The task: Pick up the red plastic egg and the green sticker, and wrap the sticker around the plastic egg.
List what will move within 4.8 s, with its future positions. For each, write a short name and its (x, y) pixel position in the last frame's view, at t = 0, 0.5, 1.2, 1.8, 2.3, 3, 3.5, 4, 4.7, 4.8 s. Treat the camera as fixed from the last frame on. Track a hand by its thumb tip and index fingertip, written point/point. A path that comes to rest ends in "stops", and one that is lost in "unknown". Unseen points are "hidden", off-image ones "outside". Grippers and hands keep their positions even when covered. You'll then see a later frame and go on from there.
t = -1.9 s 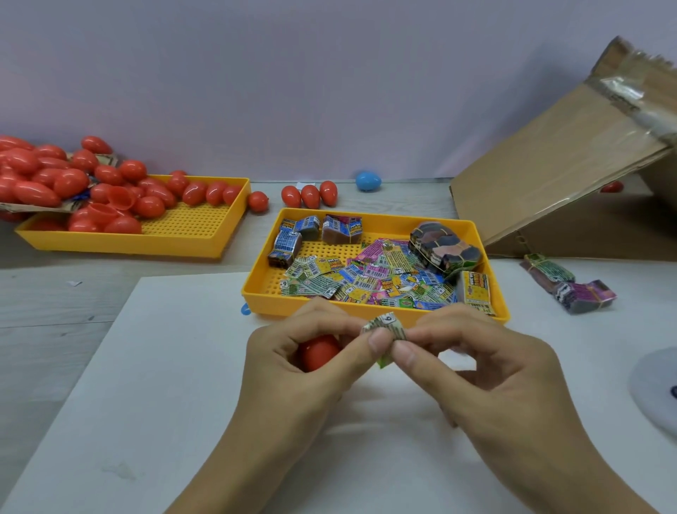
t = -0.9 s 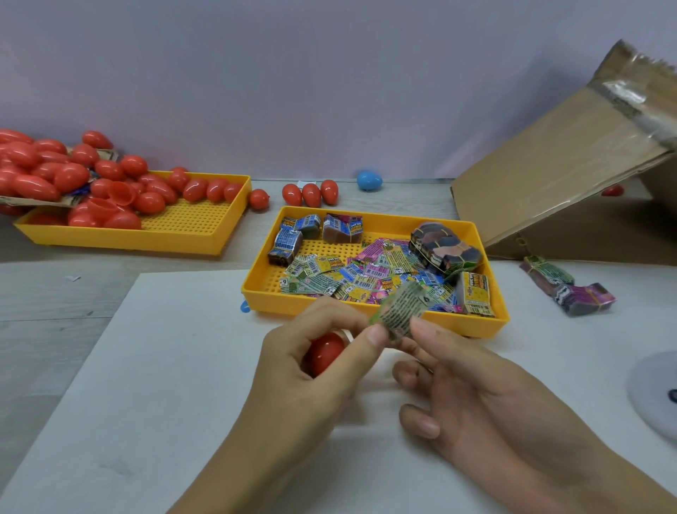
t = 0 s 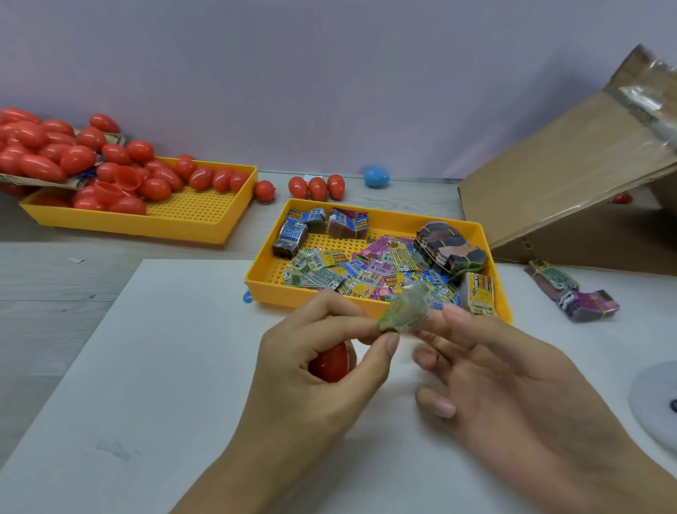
red plastic egg: (331, 361) (343, 375) (339, 377) (351, 360) (326, 327) (375, 337) (383, 345) (383, 346) (377, 345) (373, 345)
green sticker: (406, 309) (409, 334) (397, 338) (402, 364) (420, 334) (420, 322) (421, 323) (418, 330) (413, 330) (412, 331)
left hand: (399, 336)/(400, 346) (418, 351)/(410, 303) (375, 350)/(383, 360) (389, 370)/(400, 374) (347, 359)/(335, 292) (405, 357)/(383, 318) (407, 363)/(397, 325) (408, 364)/(396, 329) (406, 355)/(397, 331) (401, 347)/(394, 331)
right hand: (458, 334)/(399, 303) (436, 344)/(416, 336) (424, 344)/(410, 328) (425, 387)/(404, 369) (422, 341)/(423, 349) (418, 345)/(411, 330) (423, 336)/(422, 342) (425, 334)/(412, 342) (406, 349)/(414, 355) (410, 351)/(407, 357)

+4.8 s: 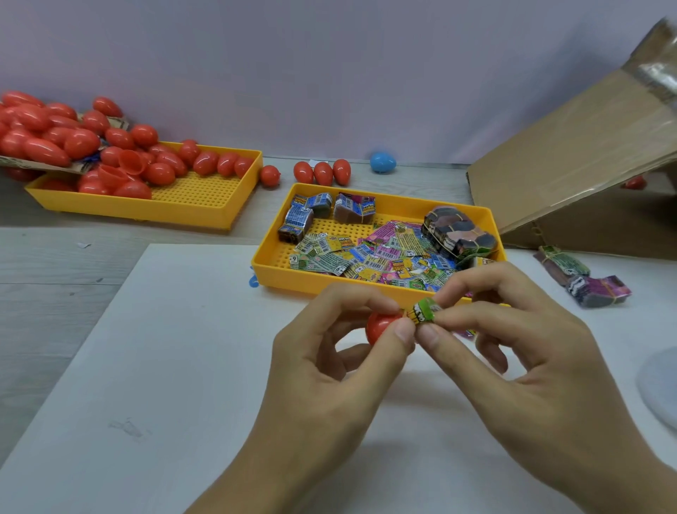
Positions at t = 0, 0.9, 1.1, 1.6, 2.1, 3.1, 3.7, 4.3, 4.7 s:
green sticker: (422, 313) (428, 310) (436, 307) (426, 315) (431, 322) (427, 315) (414, 325) (407, 328) (417, 329)
left hand: (410, 329)/(404, 313) (400, 333)/(405, 298) (398, 330)/(406, 298) (401, 329)/(409, 297) (402, 332)/(412, 302) (409, 337)/(412, 302) (396, 332)/(397, 310) (397, 328)/(401, 302) (395, 329)/(406, 299)
right hand: (420, 332)/(417, 339) (458, 323)/(432, 333) (469, 314)/(439, 325) (437, 329)/(427, 342) (442, 320)/(426, 343) (420, 345)/(419, 324) (413, 344)/(395, 336) (424, 339)/(428, 337) (431, 336)/(430, 324)

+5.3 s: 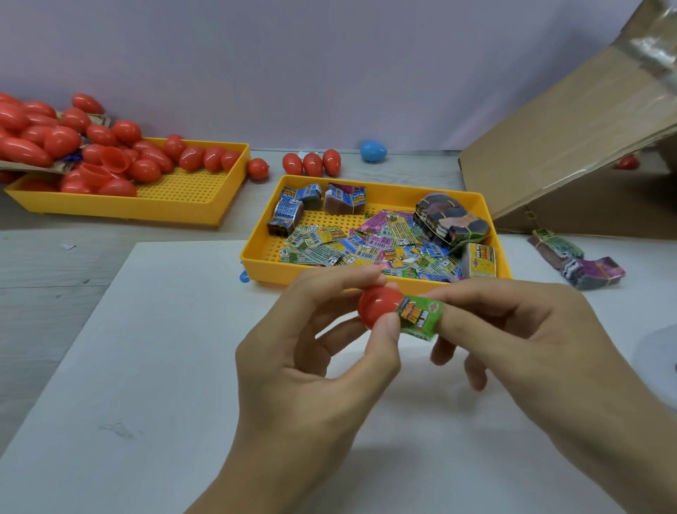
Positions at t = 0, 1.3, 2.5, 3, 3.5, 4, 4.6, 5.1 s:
red plastic egg: (381, 306) (375, 310) (385, 306) (382, 313) (401, 309) (412, 315) (420, 313) (410, 311)
green sticker: (420, 317) (416, 321) (423, 307) (421, 319) (434, 319) (441, 325) (448, 329) (437, 328)
left hand: (396, 323)/(386, 272) (395, 319)/(381, 286) (401, 327)/(395, 287) (403, 326)/(396, 291) (410, 323)/(402, 271) (423, 339)/(409, 259) (421, 341)/(409, 285) (415, 335)/(403, 283)
right hand: (408, 316)/(407, 305) (399, 328)/(409, 306) (432, 304)/(414, 288) (426, 316)/(405, 305) (451, 291)/(402, 304) (441, 304)/(393, 313) (431, 322)/(402, 303) (454, 313)/(423, 306)

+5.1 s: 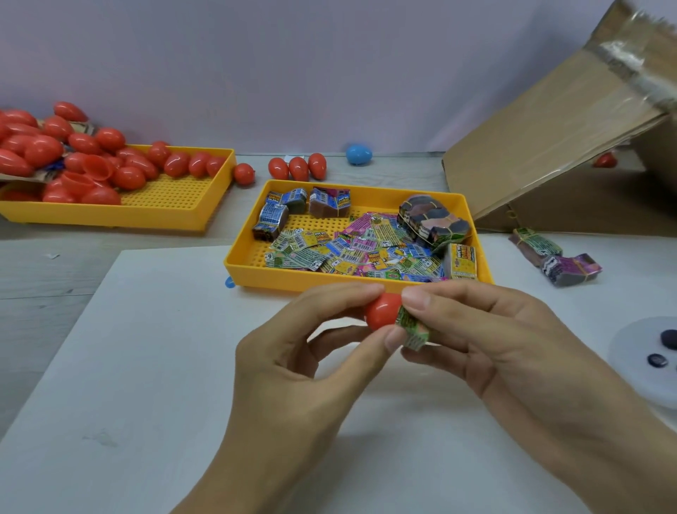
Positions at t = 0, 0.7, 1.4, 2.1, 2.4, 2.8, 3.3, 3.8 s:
green sticker: (413, 329) (413, 325) (414, 336) (418, 339) (413, 339) (413, 340) (404, 313) (410, 324)
left hand: (392, 336)/(380, 285) (391, 338)/(384, 284) (401, 348)/(397, 291) (413, 346)/(397, 298) (398, 332)/(400, 289) (400, 338)/(401, 290) (384, 332)/(383, 286) (397, 344)/(396, 294)
right hand: (426, 314)/(400, 307) (423, 307)/(389, 303) (415, 317)/(384, 302) (418, 311)/(385, 312) (415, 317)/(384, 310) (415, 318)/(383, 314) (418, 293)/(377, 297) (424, 319)/(381, 304)

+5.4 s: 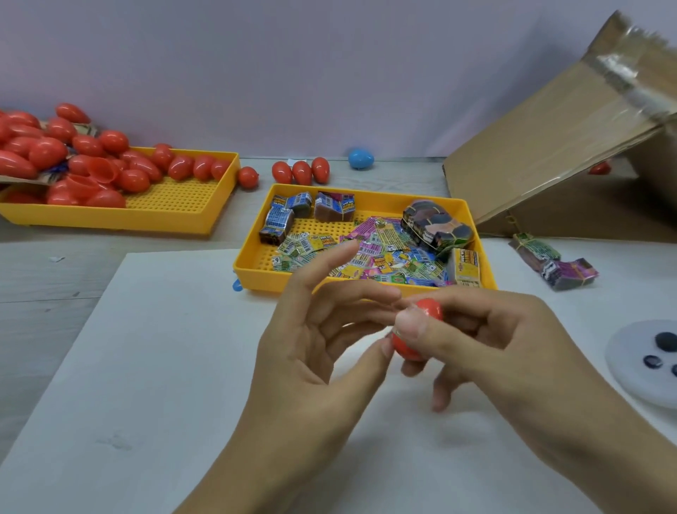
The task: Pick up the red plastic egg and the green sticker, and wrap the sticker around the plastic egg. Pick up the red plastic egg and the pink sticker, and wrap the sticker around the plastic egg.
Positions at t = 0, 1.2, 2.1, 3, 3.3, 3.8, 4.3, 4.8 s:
red plastic egg: (418, 327) outside hidden hidden hidden hidden hidden hidden
red plastic egg: (202, 168) (202, 168) hidden (382, 313) (376, 304) (370, 301) (369, 291) (371, 290)
left hand: (396, 338)/(360, 242) (375, 323)/(384, 318) (194, 169)/(208, 161) (377, 314)/(386, 287) (337, 264)/(373, 291) (370, 312)/(370, 275) (363, 288)/(361, 279) (350, 289)/(356, 263)
right hand: (404, 326)/(387, 310) (538, 220)/(507, 242) (371, 317)/(349, 328) (399, 280)/(385, 306) (400, 272)/(391, 305) (383, 284)/(377, 287) (383, 322)/(370, 271) (364, 323)/(363, 269)

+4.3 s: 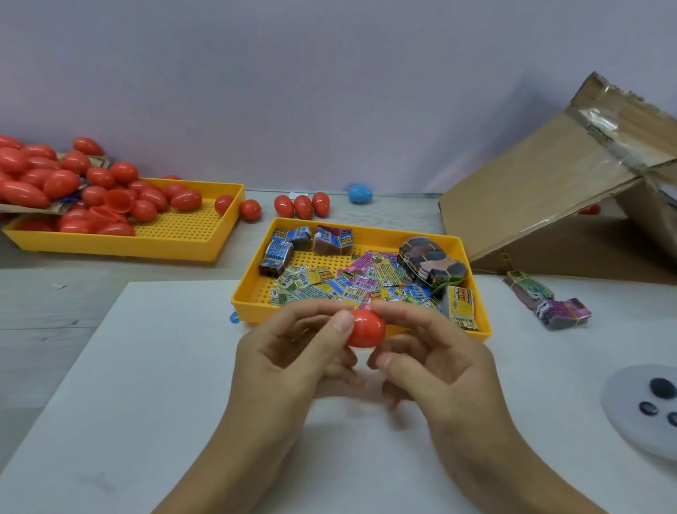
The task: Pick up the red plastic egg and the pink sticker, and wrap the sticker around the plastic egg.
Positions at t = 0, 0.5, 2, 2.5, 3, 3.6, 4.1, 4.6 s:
red plastic egg: (364, 329) (368, 327) (324, 328) (332, 324) (307, 342) (340, 343) (333, 372) (331, 372)
pink sticker: hidden hidden hidden hidden (433, 312) (413, 343) (406, 362) (391, 356)
left hand: (357, 327)/(356, 318) (344, 330)/(351, 301) (318, 327)/(345, 275) (330, 308)/(356, 302) (290, 274)/(339, 343) (326, 332)/(366, 340) (385, 366)/(389, 388) (384, 359)/(383, 376)
right hand: (376, 361)/(364, 310) (357, 363)/(357, 308) (401, 336)/(415, 313) (436, 305)/(441, 281) (464, 312)/(452, 271) (410, 340)/(402, 324) (399, 361)/(403, 344) (392, 369)/(406, 363)

